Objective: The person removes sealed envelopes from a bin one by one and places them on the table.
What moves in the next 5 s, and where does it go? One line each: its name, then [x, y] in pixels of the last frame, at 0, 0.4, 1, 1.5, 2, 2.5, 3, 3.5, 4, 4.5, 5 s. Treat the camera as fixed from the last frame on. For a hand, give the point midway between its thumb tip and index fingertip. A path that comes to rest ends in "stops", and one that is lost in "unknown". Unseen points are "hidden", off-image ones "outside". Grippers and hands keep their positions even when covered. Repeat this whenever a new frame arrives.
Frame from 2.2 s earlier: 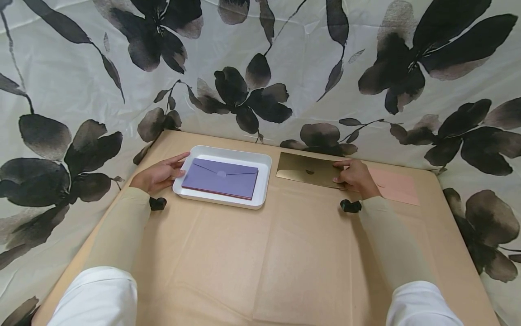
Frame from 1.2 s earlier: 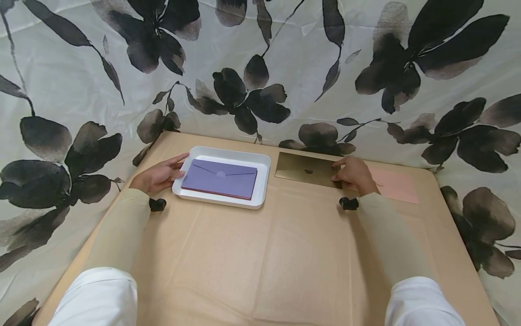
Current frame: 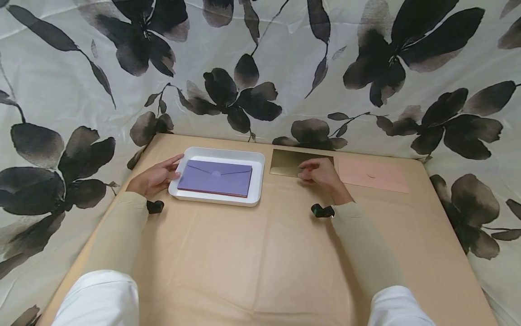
purple envelope: [216, 177] [216, 177] [216, 177] [216, 177] [216, 177] [216, 177] [215, 177] [214, 176] [214, 172] [215, 172] [225, 171]
right hand: [298, 172] [287, 173] [271, 173] [260, 174] [250, 172] [243, 167] [241, 160] [241, 159] [237, 164] [239, 167] [250, 167]

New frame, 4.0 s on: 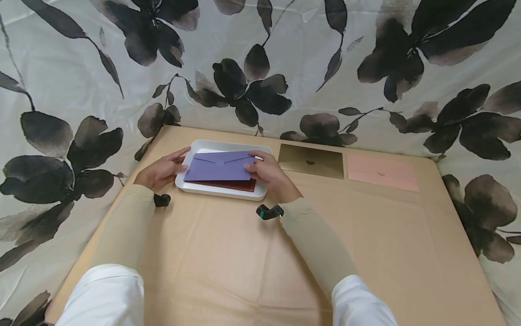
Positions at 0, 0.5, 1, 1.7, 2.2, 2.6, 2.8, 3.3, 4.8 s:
purple envelope: [221, 167] [222, 166] [232, 166] [243, 167] [252, 167] [259, 168] [262, 169] [268, 172] [294, 177]
right hand: [244, 159] [247, 161] [258, 162] [272, 161] [282, 161] [289, 163] [292, 164] [297, 167] [324, 174]

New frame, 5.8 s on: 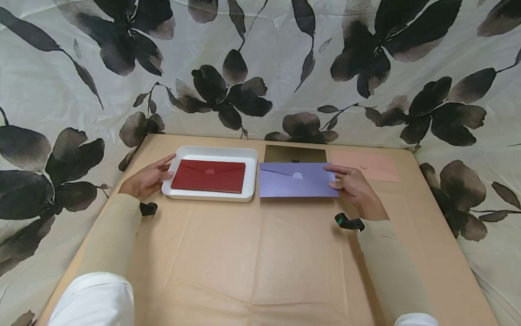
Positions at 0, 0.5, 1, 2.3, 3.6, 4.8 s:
purple envelope: [298, 179] [309, 181] [319, 183] [340, 187] hidden [368, 194]
right hand: [326, 176] [336, 177] [343, 179] [365, 184] unknown

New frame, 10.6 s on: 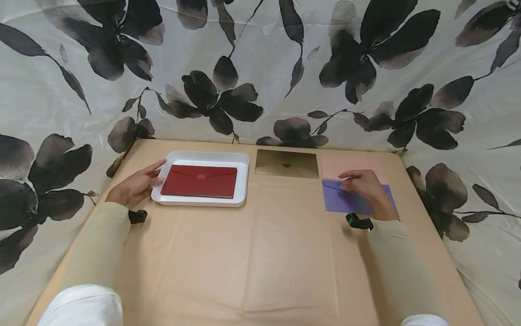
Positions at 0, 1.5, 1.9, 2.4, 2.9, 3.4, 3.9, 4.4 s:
right hand: [340, 181] [280, 179] [268, 180] [255, 180] [242, 178] [230, 175] [226, 168] [229, 166]

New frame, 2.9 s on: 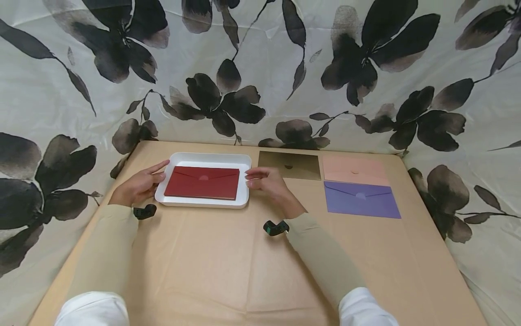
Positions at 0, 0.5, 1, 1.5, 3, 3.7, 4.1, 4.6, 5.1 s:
red envelope: [203, 182] [203, 182] [202, 183] [202, 183] [201, 177] [205, 177] [209, 176] [216, 175] [222, 174]
right hand: [244, 179] [233, 176] [229, 169] [232, 167] [224, 168] [229, 170] [235, 169] [242, 169] [249, 168]

